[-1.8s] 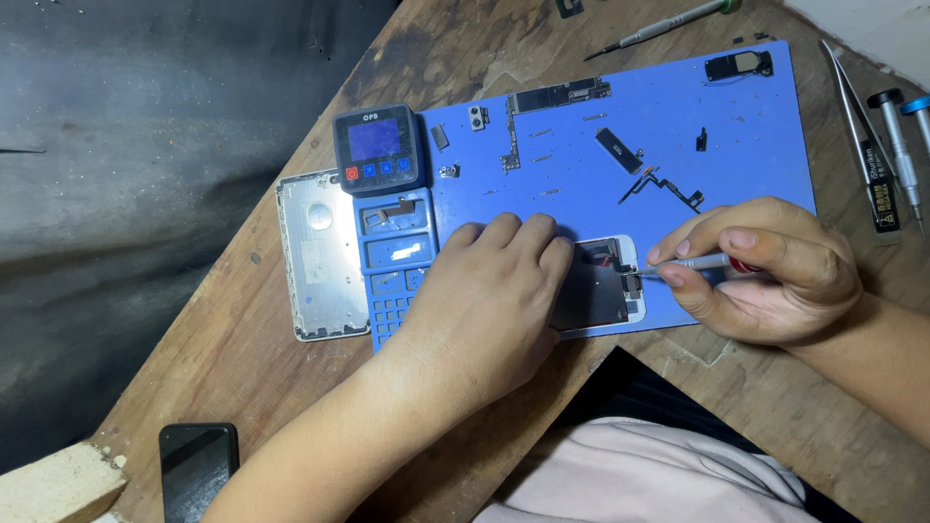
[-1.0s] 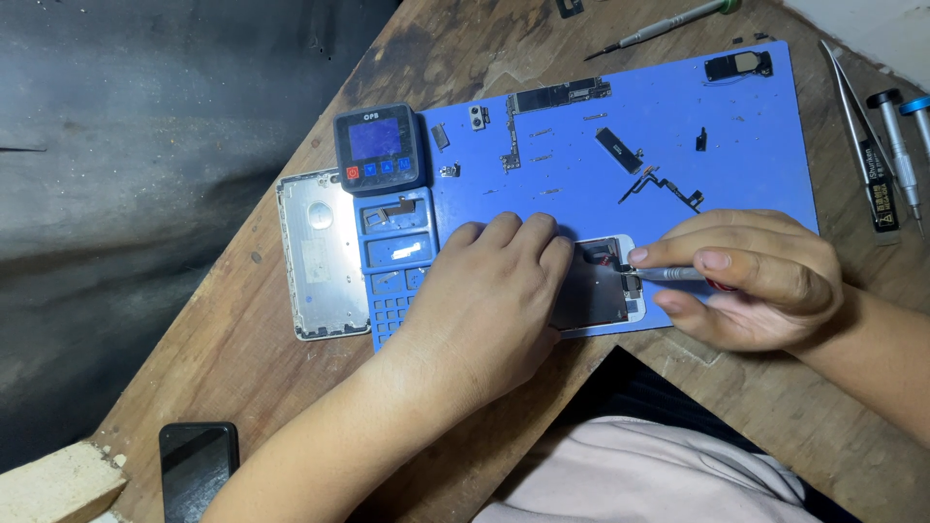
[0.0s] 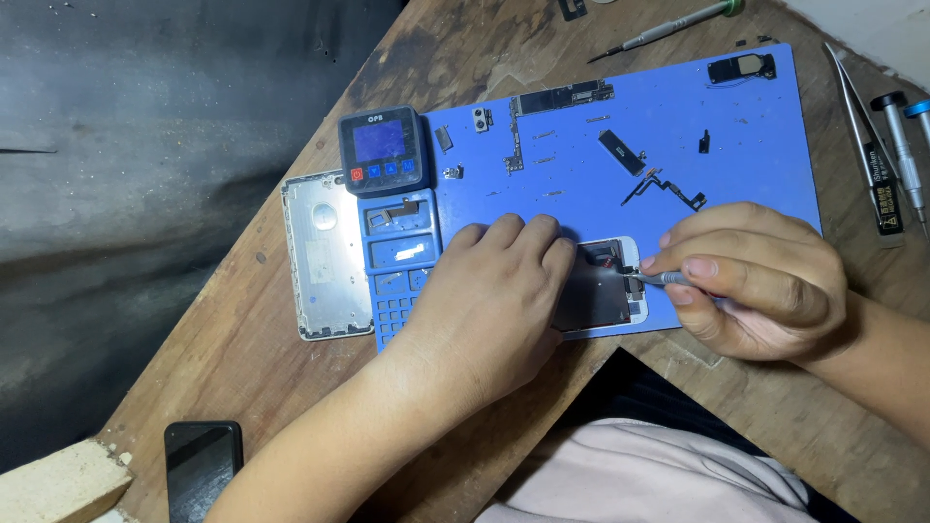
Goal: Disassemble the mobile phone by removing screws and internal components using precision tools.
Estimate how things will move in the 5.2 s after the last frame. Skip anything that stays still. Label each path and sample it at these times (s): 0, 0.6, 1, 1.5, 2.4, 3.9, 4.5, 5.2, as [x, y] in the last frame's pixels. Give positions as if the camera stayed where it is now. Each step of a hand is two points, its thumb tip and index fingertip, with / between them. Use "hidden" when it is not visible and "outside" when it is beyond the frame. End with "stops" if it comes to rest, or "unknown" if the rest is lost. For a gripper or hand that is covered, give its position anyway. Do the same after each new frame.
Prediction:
red-capped precision screwdriver: [668, 278] [674, 281] [721, 292] [848, 106] [825, 148] [894, 137] stops
white-framed phone screen assembly: [570, 288] [570, 288] [570, 288] [570, 288] [570, 288] [583, 286] [601, 206] [592, 293]
left hand: [550, 302]/[551, 272] [550, 303]/[551, 271] [546, 296]/[552, 269] [549, 306]/[571, 236] [554, 344]/[516, 257] [580, 356]/[564, 147] [554, 187]/[560, 185] [619, 257]/[599, 227]
right hand: [678, 282]/[698, 266] [672, 289]/[698, 276] [698, 290]/[763, 273] [830, 111]/[854, 81] [814, 150]/[830, 130] [624, 327]/[615, 231] [675, 305]/[677, 185] [675, 241]/[611, 330]

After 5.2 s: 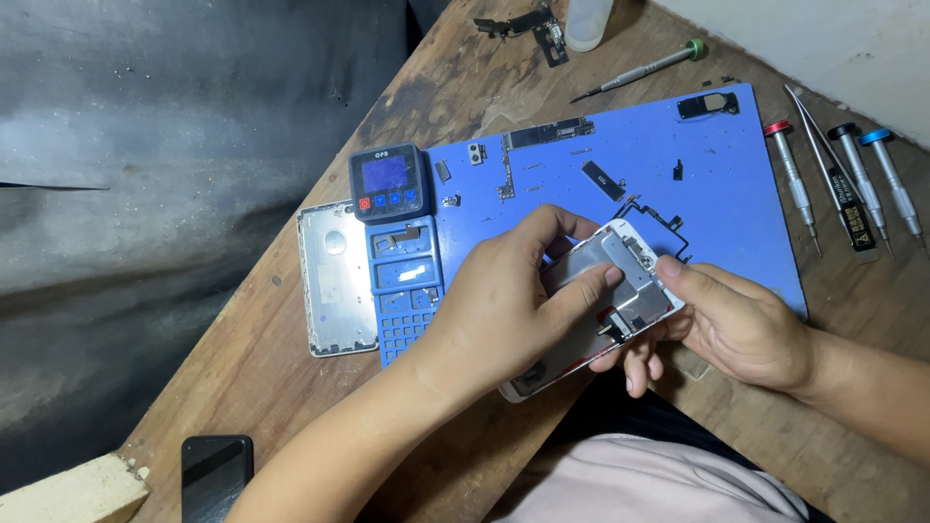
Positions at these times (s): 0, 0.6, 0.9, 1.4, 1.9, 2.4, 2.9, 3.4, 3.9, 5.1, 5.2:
white-framed phone screen assembly: [584, 308] [591, 261] [549, 157] [478, 75] [482, 81] [469, 86] stops
metal phone back housing: [340, 279] [340, 279] [340, 279] [340, 279] [340, 279] [340, 279] [347, 270] [307, 272] [488, 287] [607, 262] [631, 264]
left hand: [609, 275]/[591, 248] [624, 325]/[598, 201] [512, 204]/[557, 90] [464, 127]/[475, 44] [465, 140]/[471, 62] [356, 91]/[384, 85] [314, 259]/[311, 273] [265, 250]/[268, 256] [488, 231]/[518, 245] [532, 277]/[528, 282] [559, 290]/[549, 294]
right hand: [662, 261]/[608, 345] [684, 242]/[621, 313] [745, 204]/[624, 218] [810, 144]/[680, 163] [818, 138]/[692, 161] [819, 131]/[693, 158] [831, 119]/[696, 151] [808, 129]/[689, 159] [704, 203]/[641, 251] [690, 219]/[647, 177] [666, 253]/[648, 189]

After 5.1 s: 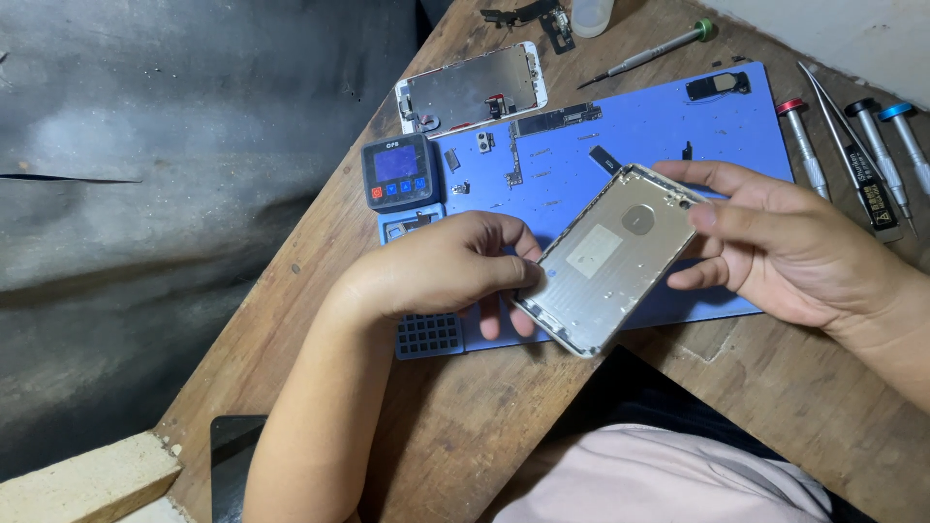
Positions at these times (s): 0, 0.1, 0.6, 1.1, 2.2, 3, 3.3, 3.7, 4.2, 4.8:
metal phone back housing: [610, 260] [635, 262] [684, 327] [658, 298] [558, 294] [560, 294] [573, 289] stops
left hand: [537, 277]/[533, 281] [563, 289]/[552, 293] [585, 257]/[607, 236] [563, 308]/[559, 255] [557, 365]/[520, 275] [547, 363]/[528, 264] [545, 349]/[529, 261] [512, 191]/[501, 189] [565, 140]/[556, 141] [565, 139]/[561, 133]
right hand: [696, 216]/[653, 174] [673, 251]/[655, 186] [650, 273]/[611, 275] [676, 252]/[657, 245] [621, 320]/[622, 254] [652, 295]/[650, 249] [644, 328]/[628, 241] [643, 328]/[626, 226] stops

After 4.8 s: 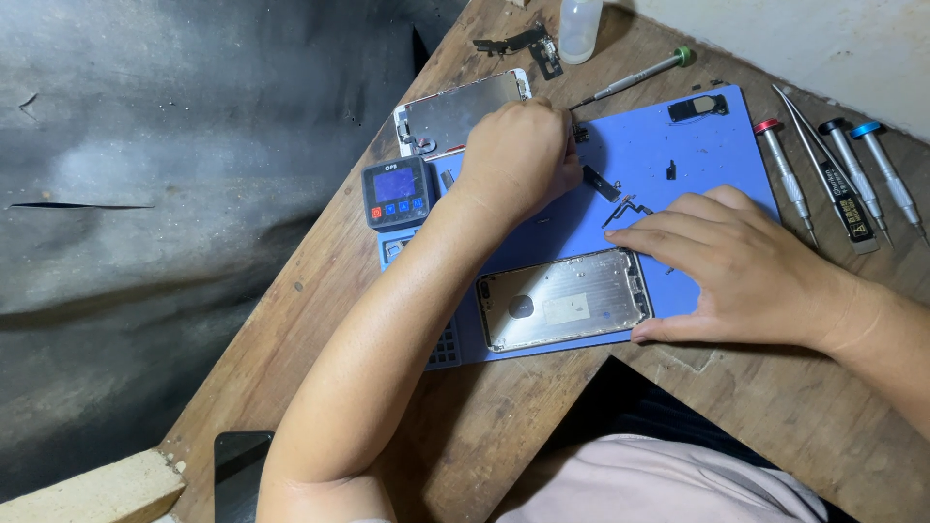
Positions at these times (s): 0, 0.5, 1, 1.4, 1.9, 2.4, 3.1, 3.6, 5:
small thin metal bracket: hidden hidden [606, 299] [621, 298] [618, 300] [606, 286] [594, 247] [606, 245] [597, 249]
left hand: [556, 156]/[553, 150] [550, 250]/[547, 258] [589, 308]/[563, 321] [595, 312]/[623, 291] [608, 328]/[614, 305] [596, 305]/[597, 288] [566, 263]/[557, 262] [593, 253]/[582, 255] [584, 246]/[581, 244]
right hand: [637, 341]/[612, 239] [630, 339]/[613, 240] [625, 329]/[629, 294] [625, 324]/[643, 289] [634, 323]/[641, 304] [628, 283]/[631, 282] [631, 252]/[610, 239] [638, 249]/[624, 244] [621, 249]/[622, 251]

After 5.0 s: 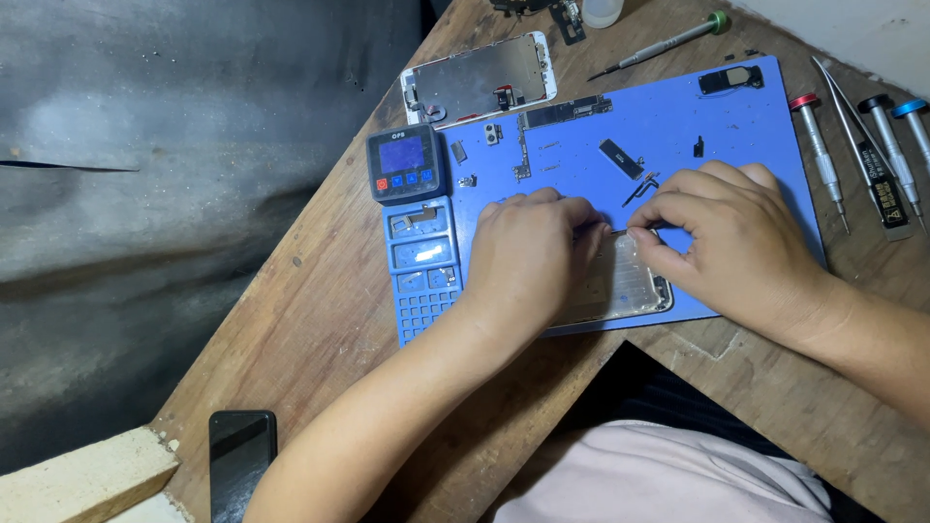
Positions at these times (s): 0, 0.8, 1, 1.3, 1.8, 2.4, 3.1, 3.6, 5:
red-capped precision screwdriver: [824, 160] [824, 160] [824, 160] [824, 160] [824, 148] [754, 85] [711, 103] [713, 99] [778, 103]
metal phone back housing: [596, 283] [618, 275] [627, 274] [610, 278] [608, 282] stops
left hand: [602, 229]/[598, 227] [602, 235]/[601, 228] [603, 241]/[600, 235] [583, 276]/[581, 241] [574, 271]/[579, 246] [579, 271]/[581, 243] [583, 268]/[581, 243] [581, 270]/[581, 245] [576, 273]/[580, 246]
right hand: [640, 234]/[641, 235] [643, 230]/[645, 234] [644, 234]/[645, 233] [813, 112]/[814, 103] [812, 151]/[830, 149] [719, 98]/[705, 94] [685, 117]/[678, 107] [689, 114]/[682, 104] [759, 114]/[828, 25]

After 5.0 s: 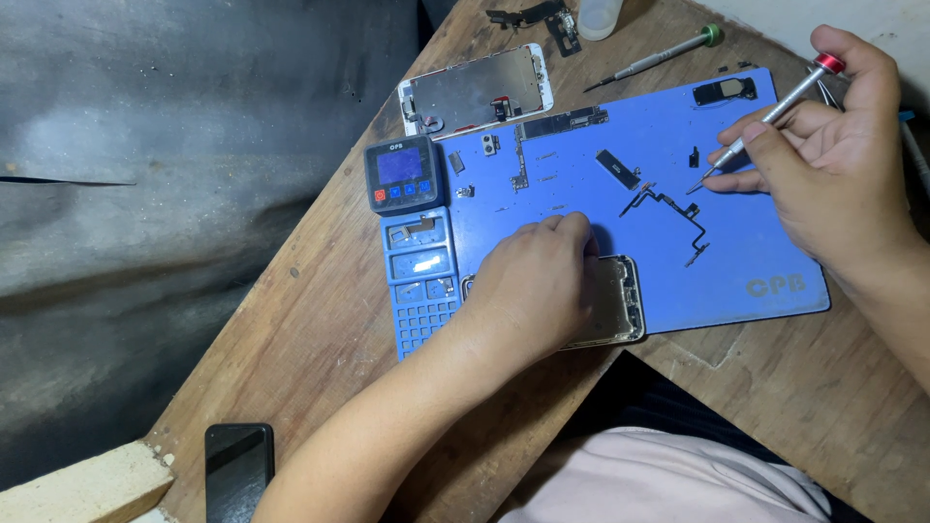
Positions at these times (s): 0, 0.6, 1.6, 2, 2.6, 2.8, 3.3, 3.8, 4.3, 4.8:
red-capped precision screwdriver: [764, 123] [758, 125] [746, 153] [727, 195] [671, 236] [659, 262] [626, 280] [633, 270] [642, 262] [636, 267]
metal phone back housing: [597, 302] [596, 302] [599, 300] [583, 302] [572, 286] [571, 287] [574, 286] [547, 293] stops
left hand: [572, 285]/[575, 258] [566, 292]/[575, 259] [570, 270]/[569, 252] [557, 247]/[568, 246] [545, 241]/[539, 233] [546, 240]/[539, 234] [545, 245]/[544, 241] [541, 229]/[547, 241] [544, 237]/[553, 245] [551, 236]/[550, 250]
right hand: [748, 129]/[813, 44] [751, 128]/[815, 45] [734, 155]/[746, 141] [723, 192]/[729, 184] [678, 252]/[671, 216] [665, 277]/[638, 224] [644, 296]/[607, 243] [657, 292]/[621, 237] [660, 284]/[627, 233] [661, 291]/[620, 237]

